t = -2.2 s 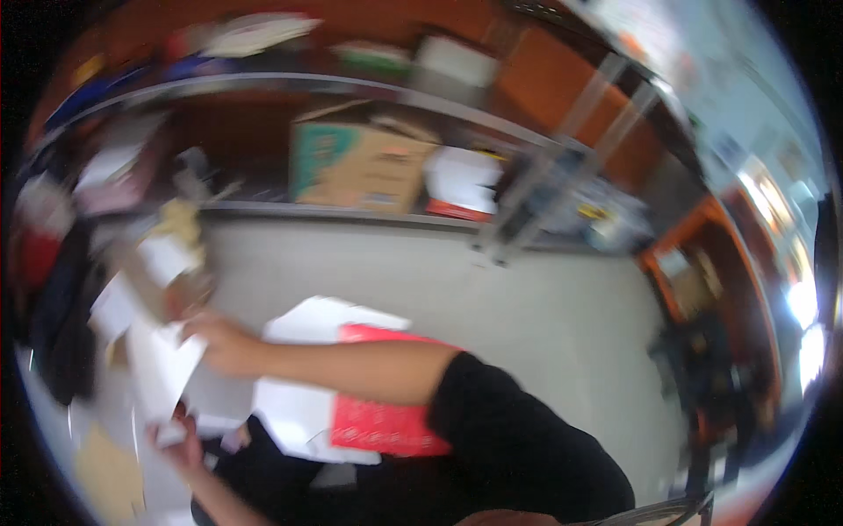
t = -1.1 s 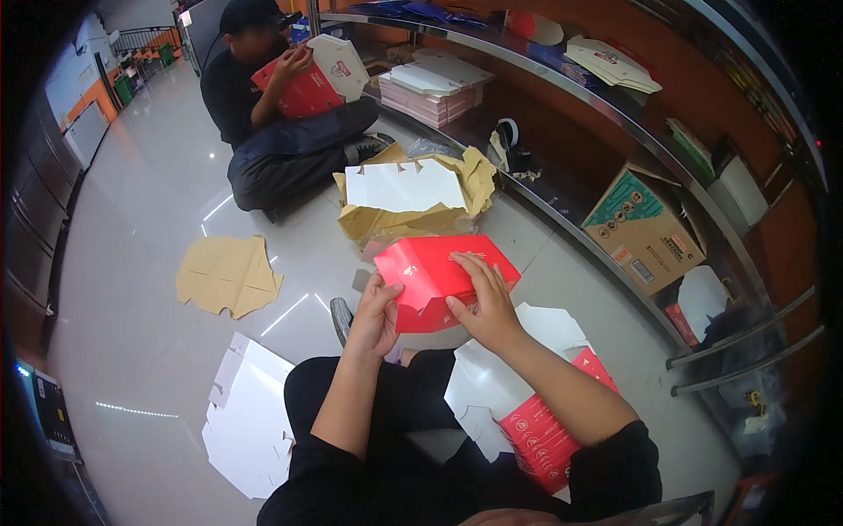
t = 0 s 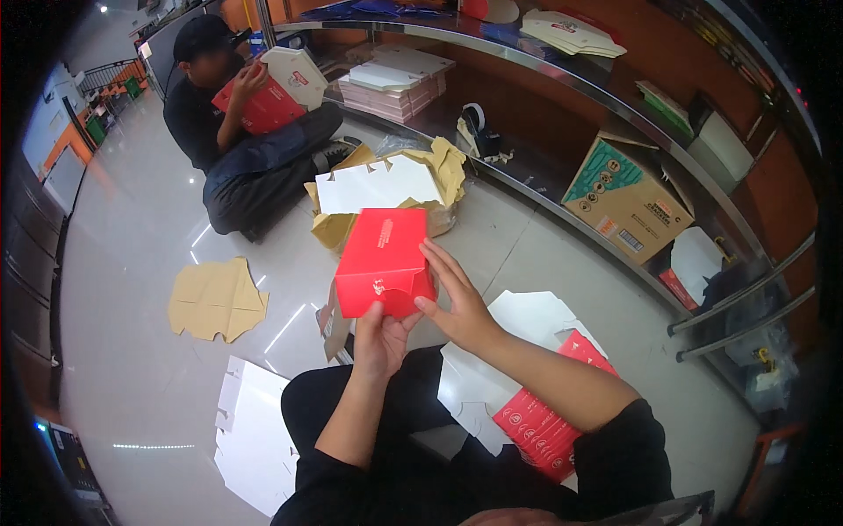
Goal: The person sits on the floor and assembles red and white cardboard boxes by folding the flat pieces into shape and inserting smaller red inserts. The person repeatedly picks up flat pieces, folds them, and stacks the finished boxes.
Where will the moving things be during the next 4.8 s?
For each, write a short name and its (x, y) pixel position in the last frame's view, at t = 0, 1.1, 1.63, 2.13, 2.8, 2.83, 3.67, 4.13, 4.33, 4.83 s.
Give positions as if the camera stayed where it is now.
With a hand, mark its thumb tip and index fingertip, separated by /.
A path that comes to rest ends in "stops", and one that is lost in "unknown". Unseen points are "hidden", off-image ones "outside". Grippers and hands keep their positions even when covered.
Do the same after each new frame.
red and white cardboard box: (382, 260) (373, 277) (374, 296) (383, 289) (381, 286) (384, 285) (375, 288) (402, 283) (439, 311) (428, 323)
left hand: (377, 299)/(386, 270) (404, 304)/(386, 279) (373, 302)/(371, 277) (380, 296)/(382, 277) (377, 292)/(389, 276) (378, 292)/(390, 276) (368, 295)/(380, 274) (404, 295)/(392, 268) (425, 307)/(415, 275) (415, 311)/(400, 267)
right hand: (419, 299)/(427, 245) (420, 298)/(422, 253) (435, 322)/(416, 302) (430, 317)/(411, 292) (414, 317)/(402, 296) (414, 318)/(402, 296) (415, 318)/(406, 300) (448, 270)/(446, 249) (451, 257)/(444, 256) (432, 296)/(420, 286)

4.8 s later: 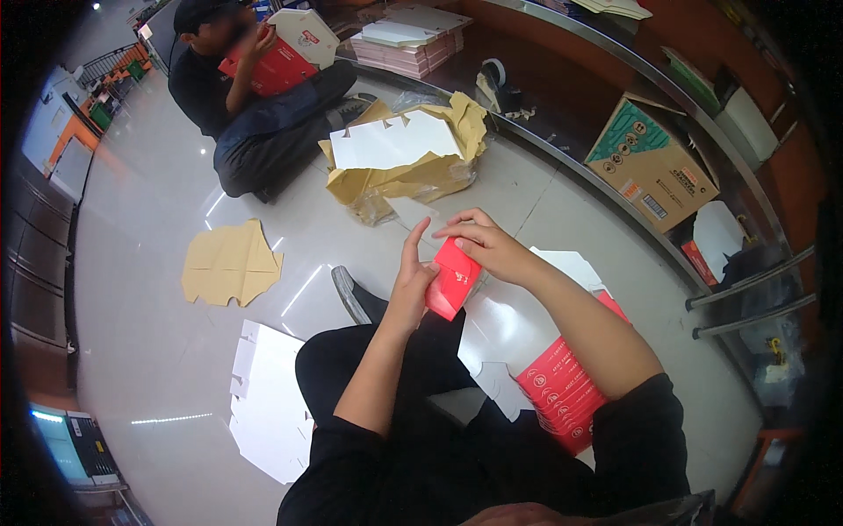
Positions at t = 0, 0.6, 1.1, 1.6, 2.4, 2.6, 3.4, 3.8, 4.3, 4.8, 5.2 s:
red and white cardboard box: (452, 279) (438, 249) (424, 201) (438, 198) (573, 315) (547, 296) (536, 293) (519, 336) (520, 369) (548, 376) (548, 355)
stack of nested red and white boxes: (560, 379) (560, 379) (560, 379) (560, 379) (601, 396) (587, 395) (549, 375) (552, 396) (567, 403) (570, 408) (575, 403)
left hand: (439, 266)/(423, 219) (458, 250)/(446, 211) (450, 253)/(435, 217) (412, 268)/(412, 232) (534, 373)/(522, 359) (524, 366)/(514, 363) (486, 357)/(456, 377) (486, 318)/(490, 302) (562, 337)/(566, 328) (572, 355)/(585, 342) (552, 345)/(565, 324)
right hand: (457, 250)/(444, 240) (410, 234)/(402, 217) (417, 188)/(422, 183) (559, 164)/(560, 136) (636, 344)/(629, 319) (603, 361)/(602, 324) (566, 341)/(574, 308) (574, 346)/(572, 314) (586, 330)/(581, 332) (595, 352)/(599, 347) (602, 353)/(603, 346)

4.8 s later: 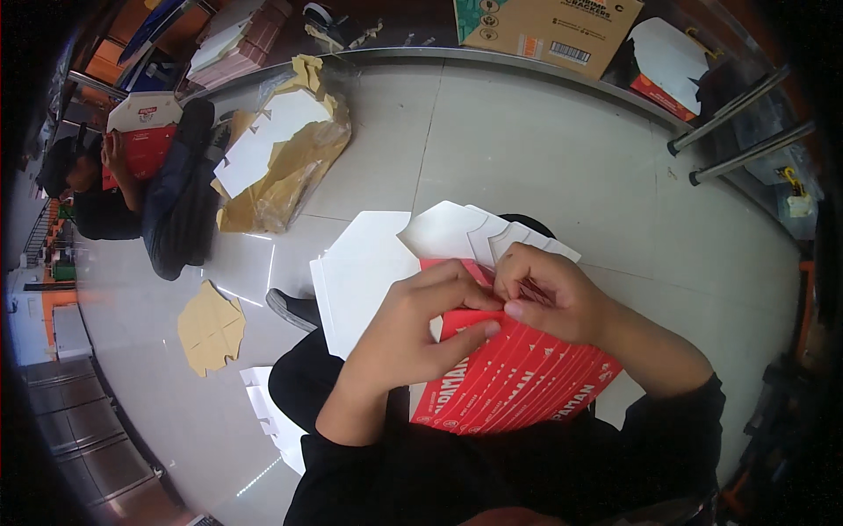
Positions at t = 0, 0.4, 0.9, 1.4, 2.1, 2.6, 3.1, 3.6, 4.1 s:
red and white cardboard box: (441, 368) (439, 337) (432, 323) (425, 327) (430, 336) (444, 346) (442, 339) (445, 348) (442, 346)
stack of nested red and white boxes: (516, 375) (524, 364) (519, 355) (509, 357) (517, 360) (522, 365) (513, 364) (515, 373) (520, 377)
left hand: (473, 326)/(487, 302) (460, 308)/(466, 277) (464, 275)/(468, 253) (463, 279)/(470, 258) (462, 311)/(467, 290) (475, 320)/(488, 300) (474, 323)/(478, 301) (471, 339)/(480, 315) (478, 326)/(482, 295)
right hand: (507, 310)/(514, 299) (514, 313)/(517, 299) (493, 273)/(505, 269) (481, 265)/(499, 265) (495, 316)/(504, 287) (505, 329)/(519, 301) (502, 335)/(514, 308) (496, 346)/(517, 318) (509, 339)/(521, 311)

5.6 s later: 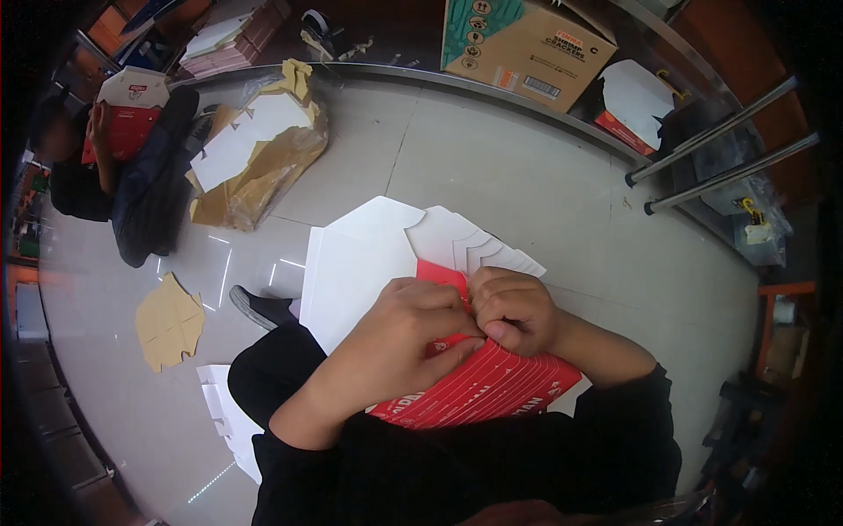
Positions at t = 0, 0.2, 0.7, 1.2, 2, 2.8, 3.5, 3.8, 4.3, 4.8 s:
red and white cardboard box: (415, 296) (421, 357) (427, 341) (425, 334) (469, 268) (444, 264) (435, 270) (434, 267) stops
stack of nested red and white boxes: (481, 381) (490, 383) (487, 374) (491, 363) (501, 330) (448, 339) (459, 341) stops
left hand: (462, 351)/(466, 338) (436, 320)/(453, 289) (461, 287)/(471, 278) (452, 269)/(462, 261) (366, 244)/(416, 254) (369, 261)/(368, 277) (387, 300)/(383, 301) (386, 299)/(386, 296) (366, 284)/(372, 299) (358, 278)/(374, 302)
right hand: (481, 330)/(491, 328) (488, 328)/(497, 326) (487, 318)/(497, 314) (480, 290)/(488, 284) (534, 232)/(515, 241) (505, 253)/(502, 278) (507, 249)/(493, 270) (506, 244)/(492, 259) (512, 242)/(500, 262) (521, 238)/(504, 263)

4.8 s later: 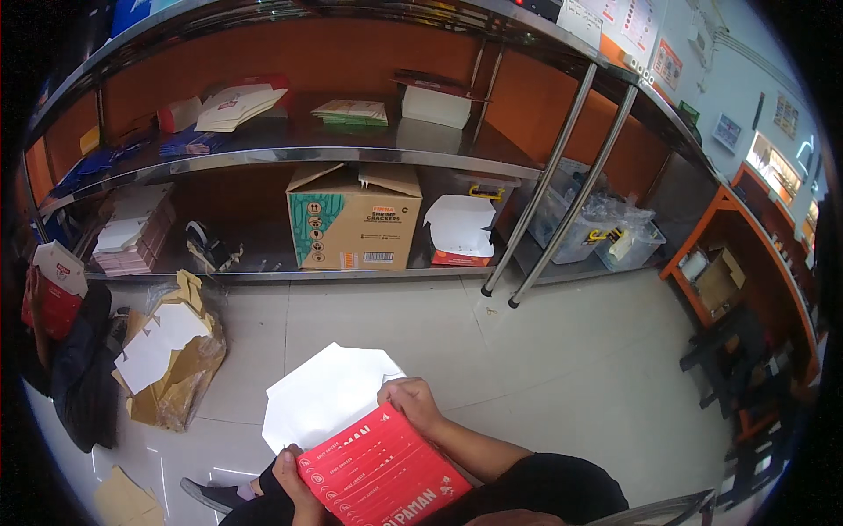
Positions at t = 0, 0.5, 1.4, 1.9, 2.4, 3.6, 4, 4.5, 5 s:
red and white cardboard box: (339, 423) (337, 417) (338, 420) (336, 420) (339, 417) (330, 434) (335, 427) (335, 423) (367, 430)
stack of nested red and white boxes: (382, 473) (380, 466) (381, 465) (379, 465) (383, 468) (390, 468) (390, 463) (406, 458) (439, 440)
left hand: (283, 450)/(304, 467) (284, 448)/(300, 463) (284, 448)/(301, 460) (286, 448)/(301, 463) (289, 448)/(305, 464) (319, 453)/(333, 467) (327, 443)/(339, 456) (360, 470)/(349, 450) (403, 493)/(397, 480)
right hand: (393, 382)/(390, 405) (373, 378)/(383, 404) (373, 377)/(387, 404) (372, 377)/(386, 405) (478, 296)/(473, 257) (354, 451)/(329, 440) (369, 430)/(359, 418) (376, 417)/(355, 404) (364, 445)/(347, 427)

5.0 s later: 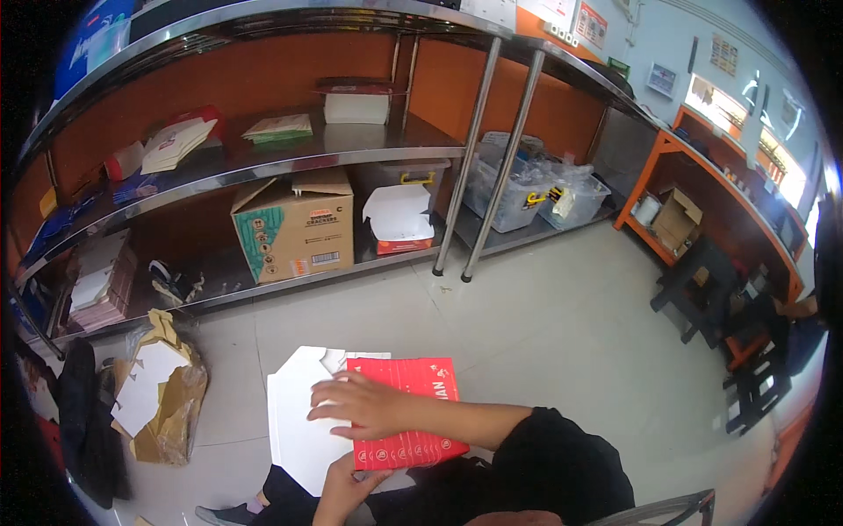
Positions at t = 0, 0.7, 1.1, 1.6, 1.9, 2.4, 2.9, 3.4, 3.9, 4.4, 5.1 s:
red and white cardboard box: (336, 414) (317, 425) (308, 424) stops
stack of nested red and white boxes: (402, 410) (391, 424) (389, 436) stops
flat red and white box blank: hidden hidden hidden hidden hidden hidden hidden (210, 486) (217, 429) (211, 404) (201, 416)
left hand: (386, 471)/(378, 459) (382, 493)/(371, 461) (339, 474)/(315, 445) (285, 483)/(257, 462) (280, 487)/(255, 468) (266, 489)/(248, 473) (252, 495)/(240, 481) outside/(218, 519) outside (222, 459)/(213, 430) (235, 440)/(231, 432)
right hand: (336, 427)/(316, 414) (329, 462)/(321, 455) (299, 486)/(286, 482) (315, 495)/(306, 494) (316, 496)/(307, 496) (320, 494)/(311, 493) (319, 494)/(311, 493) (296, 490)/(244, 468) (266, 402)/(258, 391) (274, 422)/(260, 418) (274, 424)/(273, 416)

